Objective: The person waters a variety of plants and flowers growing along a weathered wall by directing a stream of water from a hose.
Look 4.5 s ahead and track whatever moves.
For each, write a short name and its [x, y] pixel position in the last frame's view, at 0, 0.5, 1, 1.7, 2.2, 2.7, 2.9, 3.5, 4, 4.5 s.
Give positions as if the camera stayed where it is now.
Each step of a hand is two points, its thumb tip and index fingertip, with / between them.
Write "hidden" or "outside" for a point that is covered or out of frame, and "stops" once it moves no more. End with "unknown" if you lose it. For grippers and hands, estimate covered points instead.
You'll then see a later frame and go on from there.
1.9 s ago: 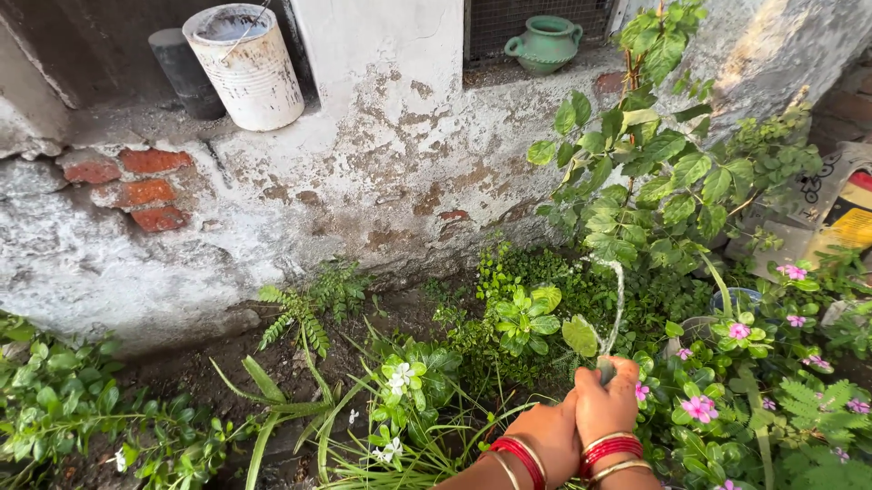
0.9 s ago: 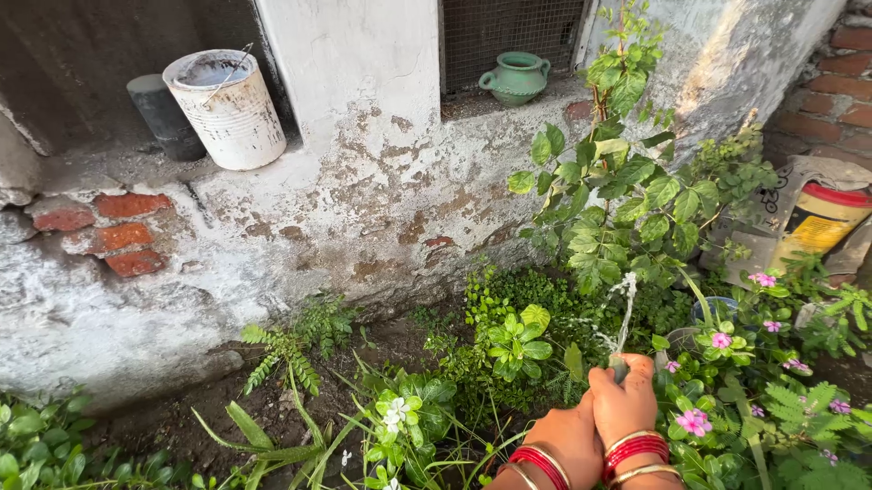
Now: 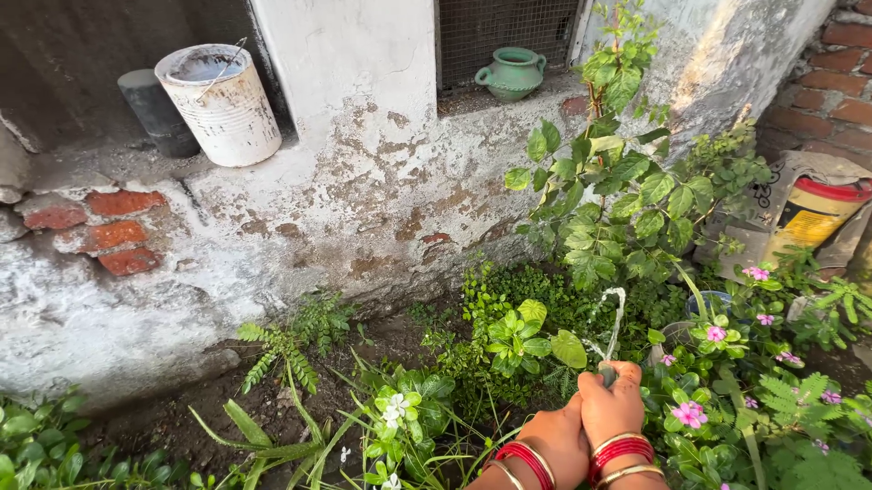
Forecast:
grey-green garden hose: [606, 376] [575, 369] [545, 348] [475, 325] [435, 319] [411, 318] [396, 315] [365, 316] [334, 319] [318, 325]
left hand: [589, 430]/[583, 402] [559, 420]/[556, 393] [533, 404]/[527, 374] [469, 382]/[461, 339] [441, 372]/[425, 333] [419, 371]/[406, 339] [406, 364]/[394, 342] [381, 359]/[367, 344] [348, 356]/[331, 341] [334, 357]/[313, 339]
right hand: [587, 374]/[608, 369] [559, 366]/[579, 361] [530, 350]/[550, 344] [465, 337]/[483, 324] [428, 333]/[446, 317] [406, 334]/[420, 316] [391, 332]/[404, 316] [364, 335]/[375, 315] [338, 336]/[348, 317] [324, 344]/[333, 323]

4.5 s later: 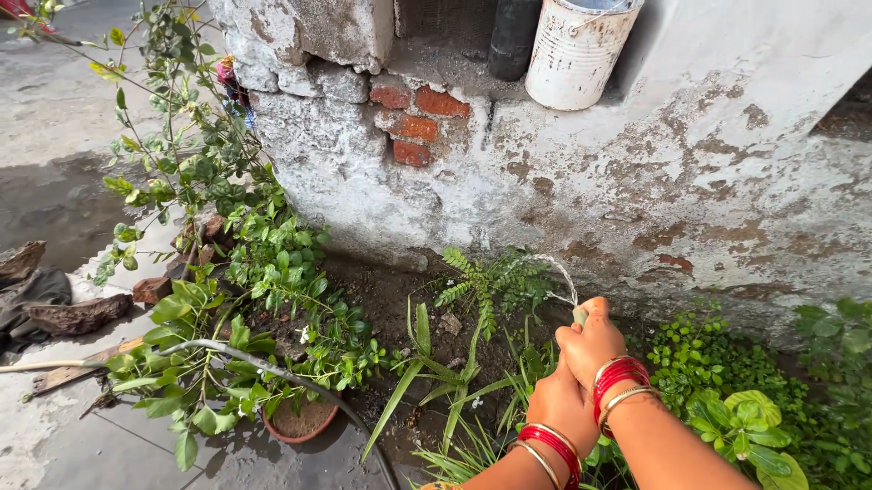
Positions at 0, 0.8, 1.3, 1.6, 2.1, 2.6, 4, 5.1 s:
grey-green garden hose: [579, 316] [655, 356] [716, 405] [745, 436] [807, 482] outside outside [828, 468]
left hand: [608, 370]/[575, 330] [681, 421]/[650, 387] [734, 481]/[706, 418] outside/[730, 442] outside/[791, 489] outside outside outside
right hand: [565, 332]/[582, 316] [633, 367]/[650, 354] [686, 410]/[709, 403] [710, 435]/[740, 430] [763, 472]/[794, 473] outside outside [781, 451]/[818, 450]

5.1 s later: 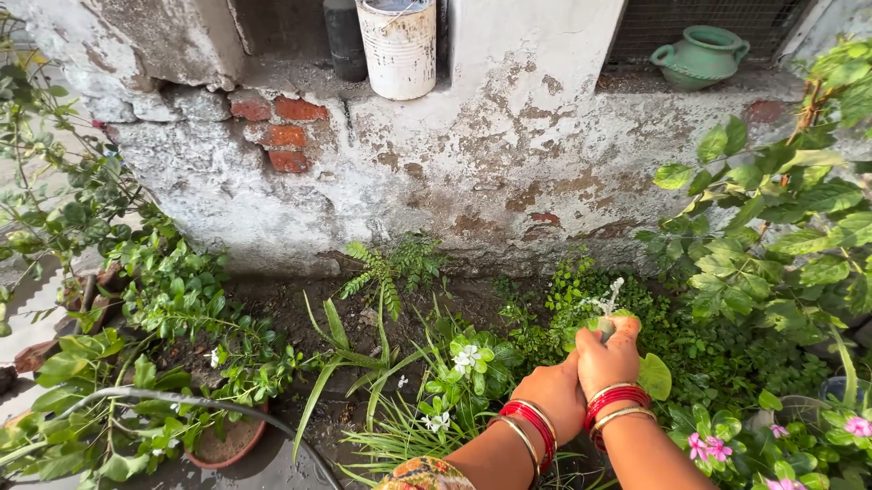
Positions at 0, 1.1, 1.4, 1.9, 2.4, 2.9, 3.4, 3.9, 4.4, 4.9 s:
grey-green garden hose: [605, 328] [514, 279] [488, 265] [458, 247] [427, 242] [404, 239] [403, 239] [440, 253] [495, 281] [554, 312]
left hand: [588, 384]/[585, 358] [506, 326]/[502, 295] [487, 312]/[480, 284] [463, 289]/[456, 268] [438, 275]/[424, 256] [424, 271]/[401, 256] [421, 277]/[389, 249] [438, 289]/[426, 250] [493, 319]/[482, 283] [548, 358]/[541, 310]
right hand: [585, 329]/[610, 322] [503, 292]/[522, 281] [480, 279]/[496, 265] [452, 264]/[467, 249] [427, 258]/[438, 243] [404, 254]/[415, 237] [404, 239]/[413, 241] [446, 247]/[450, 248] [501, 276]/[507, 279] [559, 308]/[564, 312]

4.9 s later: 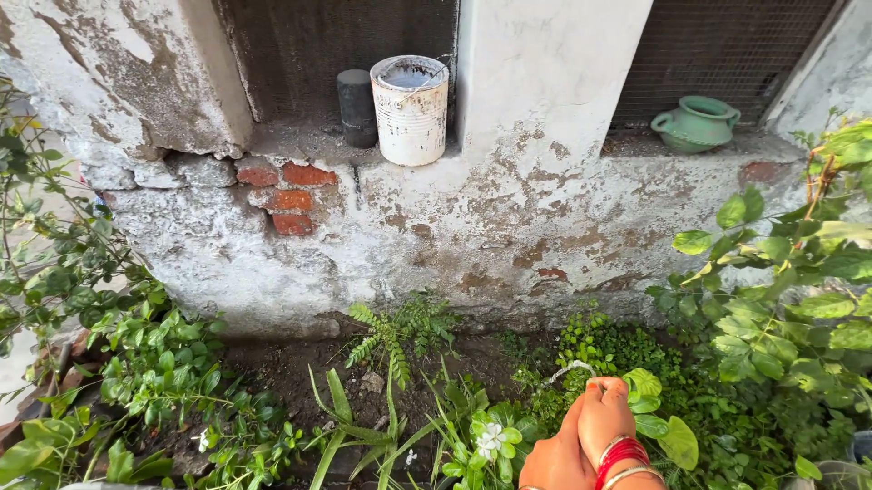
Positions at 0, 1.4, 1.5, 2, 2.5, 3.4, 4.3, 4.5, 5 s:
grey-green garden hose: [591, 389] [700, 436] [705, 444] [709, 464] [693, 458] [684, 449] [653, 428] [642, 421] [622, 418]
left hand: [595, 447]/[580, 389] [705, 489]/[689, 425] outside/[694, 424] outside/[686, 431] outside/[669, 428] [672, 487]/[663, 419] [646, 473]/[630, 405] [634, 466]/[618, 400] [621, 464]/[603, 399]
right hand: [594, 383]/[597, 385] [707, 426]/[698, 423] [712, 424]/[705, 423] [724, 449]/[712, 441] [702, 445]/[693, 445] [695, 437]/[691, 437] [663, 418]/[657, 419] [647, 410]/[644, 412] [629, 407]/[625, 407]

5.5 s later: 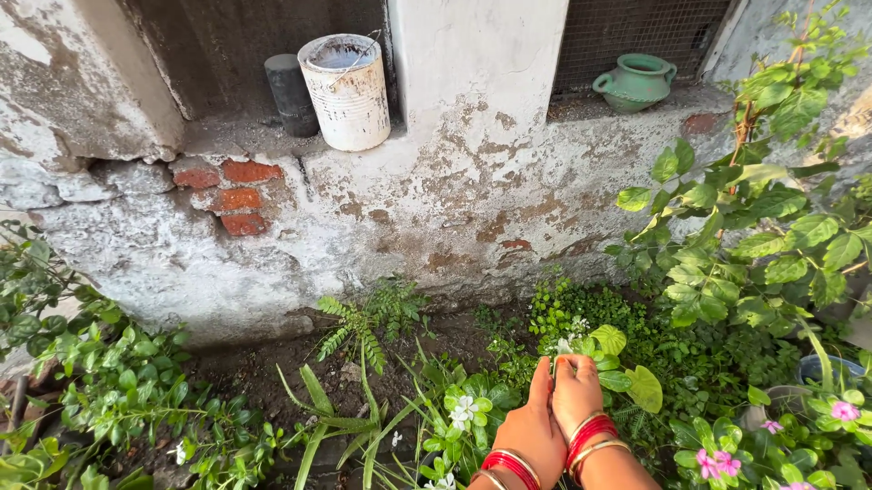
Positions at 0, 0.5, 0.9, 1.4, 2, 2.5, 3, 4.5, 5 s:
grey-green garden hose: [555, 370] [529, 361] [500, 347] [468, 333] [459, 334] [474, 338] [499, 348] [590, 365] [604, 369]
left hand: [557, 414]/[540, 358] [527, 398]/[507, 346] [501, 383]/[482, 336] [468, 368]/[446, 325] [461, 369]/[431, 329] [476, 373]/[446, 331] [502, 381]/[473, 337] [606, 400]/[570, 346] [621, 415]/[592, 348]
right hand: [561, 359]/[558, 360] [533, 346]/[534, 347] [509, 335]/[510, 337] [475, 322]/[476, 323] [465, 324]/[468, 326] [480, 326]/[483, 327] [505, 331]/[506, 332] [592, 348]/[589, 351] [608, 355]/[603, 357]

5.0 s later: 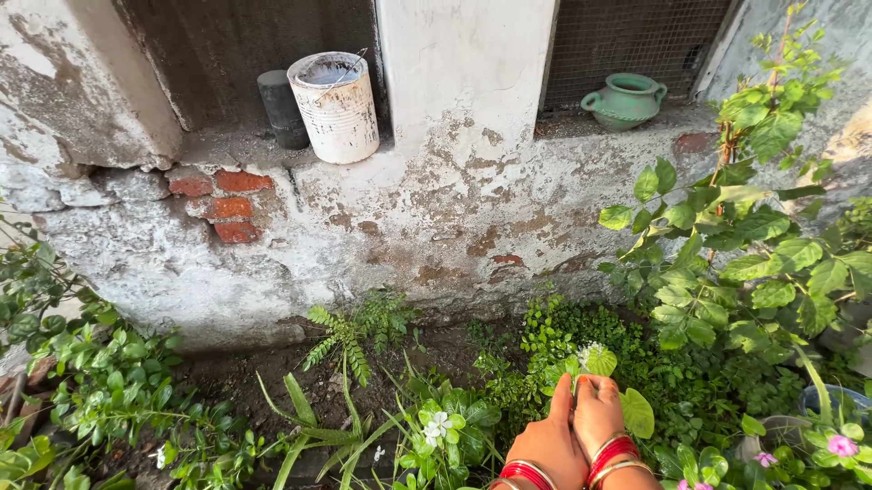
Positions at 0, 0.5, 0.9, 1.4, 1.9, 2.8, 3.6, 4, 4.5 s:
grey-green garden hose: [574, 392] [571, 394] [571, 401] [560, 398] [542, 390] [496, 389] [469, 381] [469, 384] [494, 396]
left hand: [579, 440]/[557, 371] [577, 444]/[541, 376] [573, 452]/[540, 382] [558, 449]/[528, 379] [543, 440]/[513, 373] [491, 434]/[472, 378] [470, 430]/[440, 373] [469, 433]/[440, 376] [496, 446]/[467, 386]
right hand: [583, 378]/[579, 380] [580, 380]/[578, 381] [582, 386]/[581, 388] [572, 385]/[572, 386] [551, 378]/[550, 378] [508, 375]/[512, 379] [480, 367]/[484, 370] [481, 370]/[485, 375] [507, 380]/[507, 384]

